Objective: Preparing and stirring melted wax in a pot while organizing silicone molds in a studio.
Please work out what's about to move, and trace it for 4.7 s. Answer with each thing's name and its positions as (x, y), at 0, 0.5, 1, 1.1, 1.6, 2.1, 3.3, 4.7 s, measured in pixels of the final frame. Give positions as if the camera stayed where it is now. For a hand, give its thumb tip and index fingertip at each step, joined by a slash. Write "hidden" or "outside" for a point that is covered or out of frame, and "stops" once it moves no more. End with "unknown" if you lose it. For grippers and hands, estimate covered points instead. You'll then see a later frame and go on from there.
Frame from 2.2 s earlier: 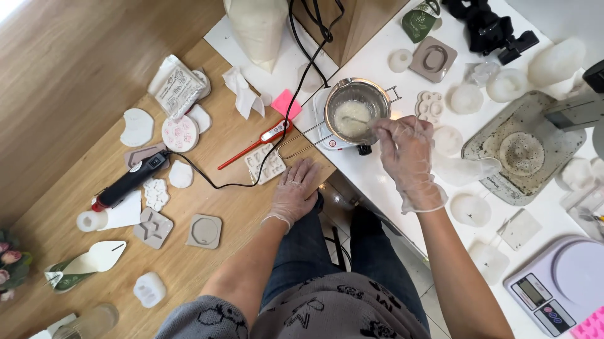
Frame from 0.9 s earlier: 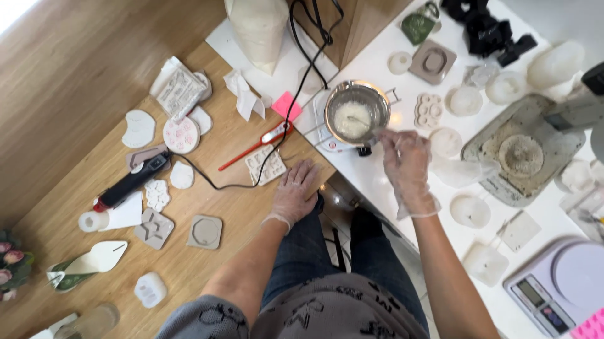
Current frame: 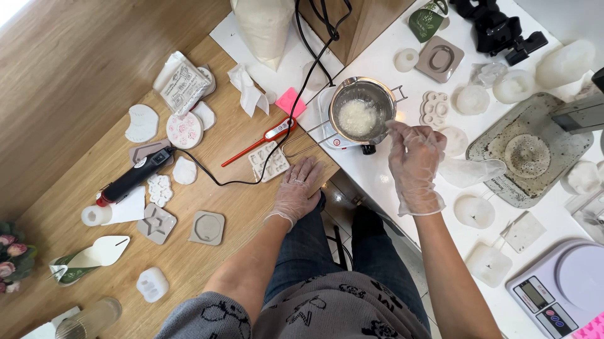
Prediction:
thin metal stirring spoon: (383, 126) (385, 115) (382, 115) (370, 121) (371, 120) (370, 128) (365, 125) (383, 119)

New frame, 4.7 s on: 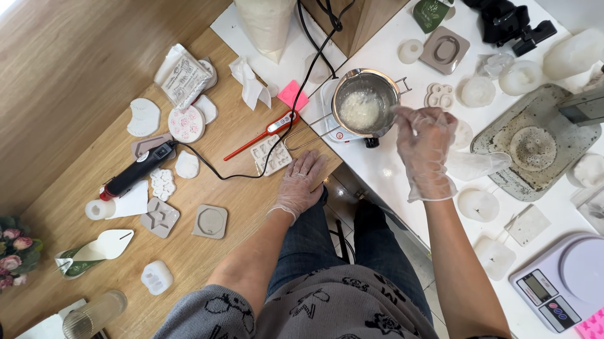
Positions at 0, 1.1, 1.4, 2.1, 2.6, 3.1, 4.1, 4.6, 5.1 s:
thin metal stirring spoon: (388, 112) (373, 117) (378, 116) (376, 115) (386, 110) (389, 118) (380, 116) (385, 121) (375, 117)
right hand: (396, 121)/(391, 116) (390, 128)/(384, 126) (394, 128)/(390, 124) (389, 123)/(386, 118) (402, 116)/(398, 113) (407, 119)/(401, 117) (402, 121)/(396, 114) (400, 121)/(394, 114) (384, 126)/(382, 122)

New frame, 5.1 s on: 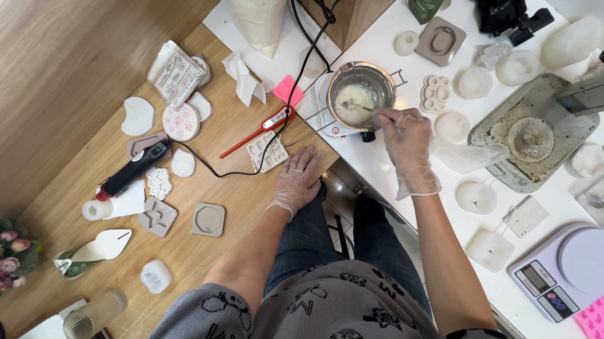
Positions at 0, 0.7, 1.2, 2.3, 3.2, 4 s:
thin metal stirring spoon: (369, 110) (383, 105) (379, 110) (386, 108) (370, 114) (382, 111)
right hand: (379, 119)/(377, 115) (393, 117)/(392, 107) (396, 122)/(390, 119) (400, 118)/(393, 115) (384, 124)/(381, 123) (399, 125)/(395, 119)

